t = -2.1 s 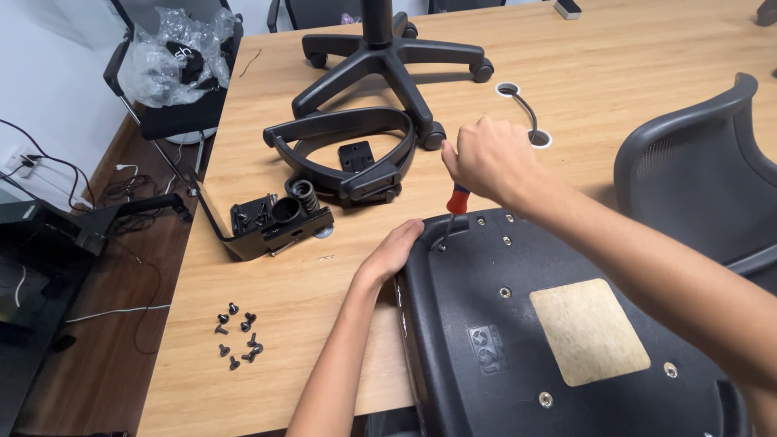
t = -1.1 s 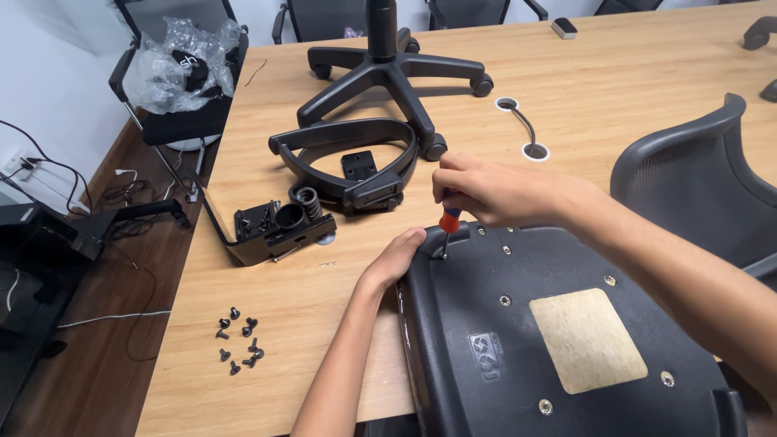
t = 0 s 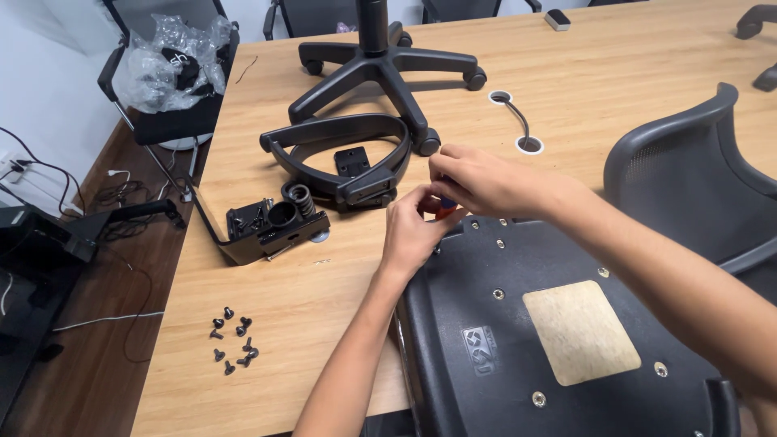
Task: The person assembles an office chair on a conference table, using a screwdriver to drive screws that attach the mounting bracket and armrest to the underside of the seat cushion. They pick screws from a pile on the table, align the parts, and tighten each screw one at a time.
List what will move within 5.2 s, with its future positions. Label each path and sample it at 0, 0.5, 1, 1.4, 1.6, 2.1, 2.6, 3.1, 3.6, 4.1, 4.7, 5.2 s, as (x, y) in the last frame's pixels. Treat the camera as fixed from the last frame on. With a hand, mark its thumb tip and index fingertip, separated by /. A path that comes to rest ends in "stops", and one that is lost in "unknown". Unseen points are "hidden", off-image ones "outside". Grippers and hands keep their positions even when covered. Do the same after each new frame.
left hand: (463, 210)/(447, 199) (453, 215)/(455, 211) (466, 215)/(452, 200) (463, 206)/(459, 194) (458, 208)/(466, 199) (460, 214)/(449, 197) (454, 211)/(445, 201) (447, 207)/(451, 203) (451, 218)/(443, 205) (455, 217)/(440, 192) (443, 210)/(453, 197) (456, 223)/(443, 192)
right hand: (435, 191)/(444, 184) (424, 189)/(434, 177) (432, 179)/(448, 177) (447, 198)/(439, 191) (444, 185)/(439, 175) (431, 192)/(444, 178) (442, 202)/(427, 197) (421, 171)/(451, 164) (447, 212)/(428, 196) (415, 183)/(446, 171) (469, 194)/(443, 187) (421, 189)/(437, 173)

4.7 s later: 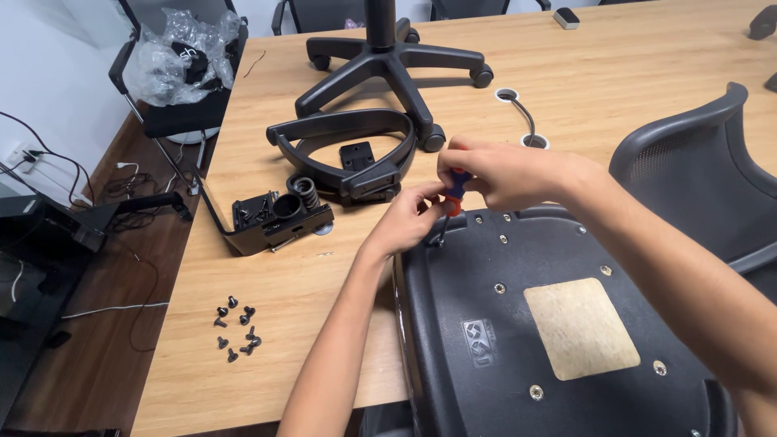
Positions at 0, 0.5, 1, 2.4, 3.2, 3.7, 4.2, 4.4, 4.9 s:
orange and blue screwdriver: (452, 204) (444, 202) (447, 206) (298, 254) (449, 165) (598, 189) (635, 193) (632, 193) (627, 195)
small silver screw: (441, 244) (441, 244) (441, 243) (270, 295) (273, 301) stops
left hand: (450, 206)/(461, 194) (464, 219)/(451, 188) (438, 253)/(439, 241) (273, 290)/(272, 286) (414, 212)/(413, 207) (558, 230)/(562, 222) (588, 226)/(586, 223) stops
right hand: (477, 190)/(452, 182) (430, 184)/(446, 168) (438, 194)/(443, 177) (304, 239)/(307, 224) (461, 137)/(467, 117) (605, 161)/(613, 137) (639, 169)/(652, 147) (633, 168)/(647, 149) (614, 162)/(658, 159)

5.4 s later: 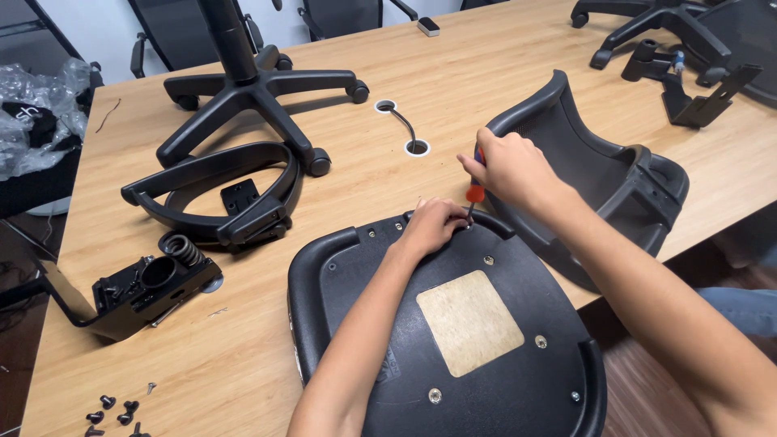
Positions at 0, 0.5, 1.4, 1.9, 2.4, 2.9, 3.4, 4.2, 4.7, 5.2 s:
left hand: (465, 223)/(467, 221) (468, 209)/(476, 206) (479, 191)/(487, 182) (480, 196)/(483, 175) (487, 202)/(477, 181) (480, 195)/(487, 187) (485, 198)/(481, 186) (480, 198)/(480, 187) (473, 198)/(474, 179) (481, 196)/(486, 186)
right hand: (459, 159)/(488, 152) (465, 167)/(477, 157) (466, 166)/(486, 162) (487, 178)/(483, 167) (466, 153)/(485, 155) (475, 183)/(472, 175) (462, 166)/(485, 151) (457, 169)/(488, 155) (463, 183)/(463, 165) (460, 163)/(498, 172)

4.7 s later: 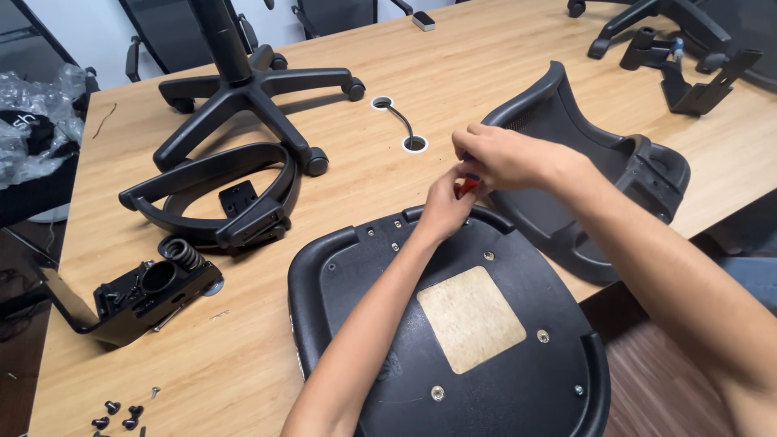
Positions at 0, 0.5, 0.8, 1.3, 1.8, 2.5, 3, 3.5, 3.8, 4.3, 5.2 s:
left hand: (476, 191)/(476, 171) (483, 189)/(489, 178) (491, 188)/(476, 174) (469, 191)/(473, 187) (478, 184)/(462, 164) (484, 189)/(471, 175) (479, 188)/(482, 180) (493, 192)/(473, 170) (477, 184)/(480, 179) (489, 192)/(476, 174) (491, 193)/(481, 172)
right hand: (465, 175)/(465, 156) (462, 155)/(500, 163) (461, 164)/(473, 156) (459, 187)/(466, 156) (458, 178)/(459, 163) (454, 154)/(474, 154) (483, 179)/(469, 171) (459, 161)/(472, 155) (480, 174)/(468, 168) (458, 161)/(484, 156) (462, 163)/(493, 159)

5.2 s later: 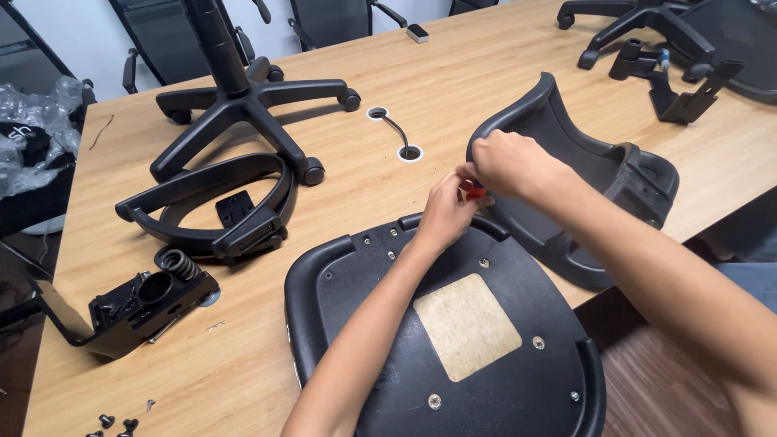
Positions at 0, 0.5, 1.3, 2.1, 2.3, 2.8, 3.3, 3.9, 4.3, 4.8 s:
orange and blue screwdriver: (475, 192) (469, 188) (472, 193) (474, 186) (470, 188) (471, 185) (429, 159) (223, 266) (158, 328) (161, 334)
small silver screw: (463, 229) (463, 229) (463, 229) (464, 228) (465, 229) (466, 230) (401, 204) (181, 316) (103, 404) (117, 414)
left hand: (490, 199)/(480, 178) (468, 190)/(474, 183) (456, 220)/(466, 203) (464, 230)/(459, 224) (466, 232)/(456, 227) (468, 226)/(462, 221) (404, 205)/(405, 199) (201, 308)/(198, 298) (128, 390)/(124, 384) (138, 390)/(138, 382)
right hand: (462, 170)/(492, 166) (458, 202)/(447, 161) (453, 177)/(467, 148) (453, 163)/(478, 150) (463, 172)/(464, 156) (451, 170)/(459, 140) (430, 126)/(441, 113) (233, 256)/(236, 233) (160, 317)/(164, 299) (162, 321)/(165, 305)

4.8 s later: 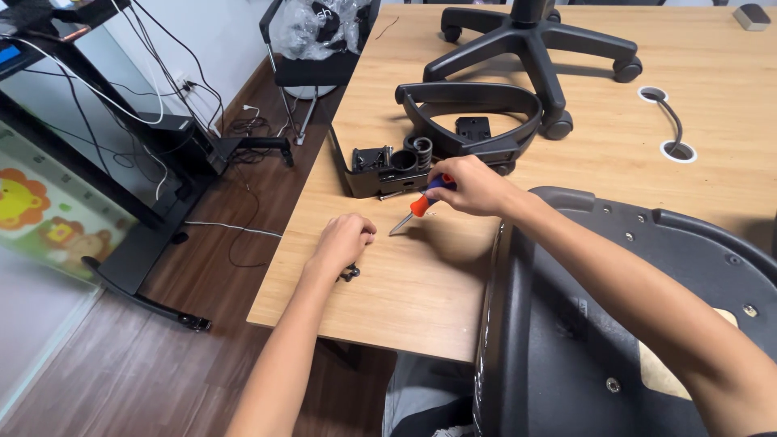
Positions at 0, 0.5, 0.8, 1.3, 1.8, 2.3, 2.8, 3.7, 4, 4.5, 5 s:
orange and blue screwdriver: (421, 205) (512, 172) (679, 192) outside outside outside outside outside outside outside outside
black chair seat cushion: (649, 342) (649, 342) (649, 342) (649, 342) (654, 381) (630, 354) (627, 317) (610, 286) stops
small silver screw: (381, 244) (388, 257) (392, 266) stops
left hand: (371, 236)/(371, 231) (477, 200)/(475, 189) (613, 221)/(614, 214) outside outside outside outside outside outside outside outside
right hand: (429, 195)/(432, 184) (528, 158)/(535, 146) (706, 162)/(731, 150) outside outside outside outside outside outside outside outside

